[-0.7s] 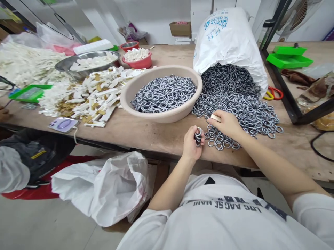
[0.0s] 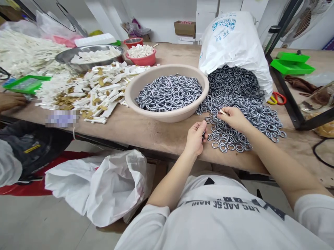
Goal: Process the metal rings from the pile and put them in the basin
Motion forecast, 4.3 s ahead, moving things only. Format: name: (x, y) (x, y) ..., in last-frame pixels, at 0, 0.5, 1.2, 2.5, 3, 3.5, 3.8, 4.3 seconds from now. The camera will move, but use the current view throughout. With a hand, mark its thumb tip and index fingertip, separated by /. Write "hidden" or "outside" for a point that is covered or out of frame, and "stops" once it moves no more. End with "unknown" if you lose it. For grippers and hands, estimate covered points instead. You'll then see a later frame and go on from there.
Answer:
small cream-handled trimming blade: (222, 112) (224, 119) (223, 119) (209, 119) (213, 115) (221, 118) (222, 123) (223, 124)
first bunch of metal rings: (204, 135) (210, 127) (214, 131) (195, 136) (200, 132) (206, 128) (205, 127) (210, 133)
left hand: (207, 121)/(205, 127) (219, 125)/(218, 127) (217, 122)/(217, 127) (198, 127)/(200, 125) (201, 119)/(202, 123) (214, 123)/(213, 123) (211, 121)/(211, 125) (212, 121)/(211, 130)
right hand: (218, 115)/(219, 118) (218, 121)/(221, 124) (218, 121)/(213, 123) (206, 122)/(206, 117) (211, 117)/(212, 115) (213, 120)/(215, 120) (213, 125)/(215, 128) (215, 126)/(218, 128)

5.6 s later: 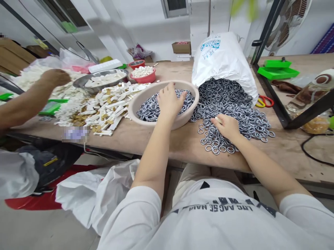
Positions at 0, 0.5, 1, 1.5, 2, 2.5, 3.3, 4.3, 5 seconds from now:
small cream-handled trimming blade: (218, 119) (227, 111) (225, 111) (223, 114) (225, 116) (226, 115) (227, 114) (214, 125) (210, 129)
left hand: (186, 93)/(180, 86) (212, 118)/(206, 110) (210, 116)/(209, 114) (209, 115)/(209, 114) (209, 117)/(209, 115) (210, 117)/(209, 115) (210, 114)/(209, 116) (211, 133)/(211, 136) (205, 131)/(207, 134)
right hand: (212, 119)/(217, 123) (222, 109)/(228, 113) (219, 109)/(225, 113) (217, 111)/(224, 115) (218, 115)/(224, 117) (220, 113)/(225, 116) (221, 113)/(225, 118) (207, 127)/(208, 129) (208, 131)/(212, 135)

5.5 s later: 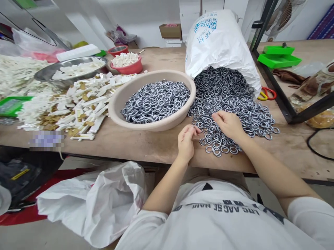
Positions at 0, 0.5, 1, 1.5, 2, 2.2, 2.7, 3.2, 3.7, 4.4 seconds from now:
small cream-handled trimming blade: (214, 125) (216, 121) (207, 129) (205, 128) (207, 124) (208, 122) (210, 122) (211, 125) (214, 123) (207, 129)
second bunch of metal rings: (198, 133) (200, 131) (201, 130) (200, 131) (204, 137) (190, 131) (194, 133) (203, 130) (204, 132) (202, 133)
left hand: (194, 128)/(197, 137) (204, 131)/(199, 130) (203, 127)/(203, 135) (199, 124)/(198, 135) (203, 130)/(200, 141) (192, 124)/(196, 127) (194, 123)/(195, 126) (204, 126)/(204, 132) (203, 125)/(204, 134) (205, 127)/(205, 136)
right hand: (213, 115)/(217, 121) (209, 123)/(212, 127) (202, 132)/(204, 127) (203, 130)/(206, 133) (210, 119)/(217, 128) (203, 123)/(208, 123) (204, 124)/(208, 128) (204, 127)/(207, 129) (205, 126)/(208, 129) (207, 127)/(213, 133)

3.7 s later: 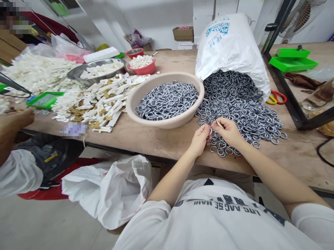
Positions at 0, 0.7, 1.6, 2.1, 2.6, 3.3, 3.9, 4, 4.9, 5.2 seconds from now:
small cream-handled trimming blade: (219, 124) (212, 129) (225, 120) (216, 127) (215, 127) (209, 132) (217, 124) (218, 123) (216, 124) (212, 128)
second bunch of metal rings: (210, 132) (208, 133) (209, 130) (207, 130) (204, 131) (204, 132) (201, 131) (199, 131) (209, 132) (206, 132)
left hand: (209, 125)/(209, 134) (211, 127)/(210, 135) (208, 124)/(211, 128) (203, 121)/(208, 128) (203, 124)/(204, 134) (204, 124)/(204, 133) (203, 123)/(206, 123) (202, 125)/(205, 122) (210, 126)/(209, 134) (207, 124)/(206, 132)
right hand: (211, 126)/(214, 129) (213, 127)/(218, 133) (215, 122)/(213, 121) (209, 130)/(208, 123) (210, 128)/(214, 132) (206, 136)/(211, 137) (215, 126)/(218, 125) (217, 125)/(218, 124) (210, 124)/(208, 126) (211, 129)/(213, 131)

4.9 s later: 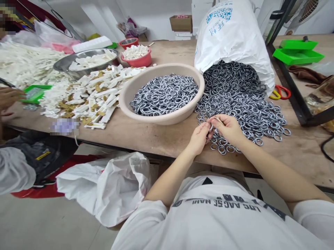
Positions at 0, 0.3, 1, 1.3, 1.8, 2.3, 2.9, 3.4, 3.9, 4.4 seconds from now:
small cream-handled trimming blade: (218, 120) (214, 124) (217, 121) (216, 121) (214, 125) (217, 125) (211, 128) (218, 118) (218, 122) (222, 118)
second bunch of metal rings: (210, 129) (206, 129) (203, 129) (198, 131) (205, 129) (206, 133) (203, 132) (201, 131) (207, 130) (204, 131)
left hand: (211, 122)/(210, 130) (208, 120)/(206, 129) (205, 121)/(207, 116) (199, 119)/(199, 123) (205, 119)/(206, 126) (206, 120)/(207, 128) unknown
right hand: (211, 121)/(209, 122) (212, 126)/(214, 128) (213, 127)/(217, 122) (215, 122)/(217, 121) (207, 127)/(209, 126) (206, 130)/(210, 125) (208, 132)/(210, 134) (212, 119)/(217, 119) (210, 123)/(215, 128) (213, 122)/(215, 122)

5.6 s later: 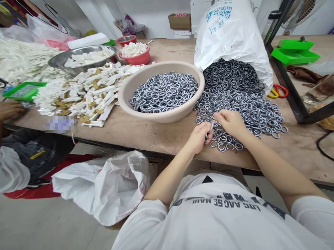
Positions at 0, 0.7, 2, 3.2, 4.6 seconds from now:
second bunch of metal rings: (209, 131) (202, 126) (202, 128) (204, 127) (211, 139)
left hand: (212, 123)/(210, 131) (202, 117)/(201, 121) (205, 117)/(206, 123) (209, 118)/(210, 122) (213, 124)/(212, 135)
right hand: (214, 115)/(219, 123) (209, 119)/(212, 121) (215, 116)/(221, 117) (208, 122)/(211, 121) (217, 112)/(222, 120)

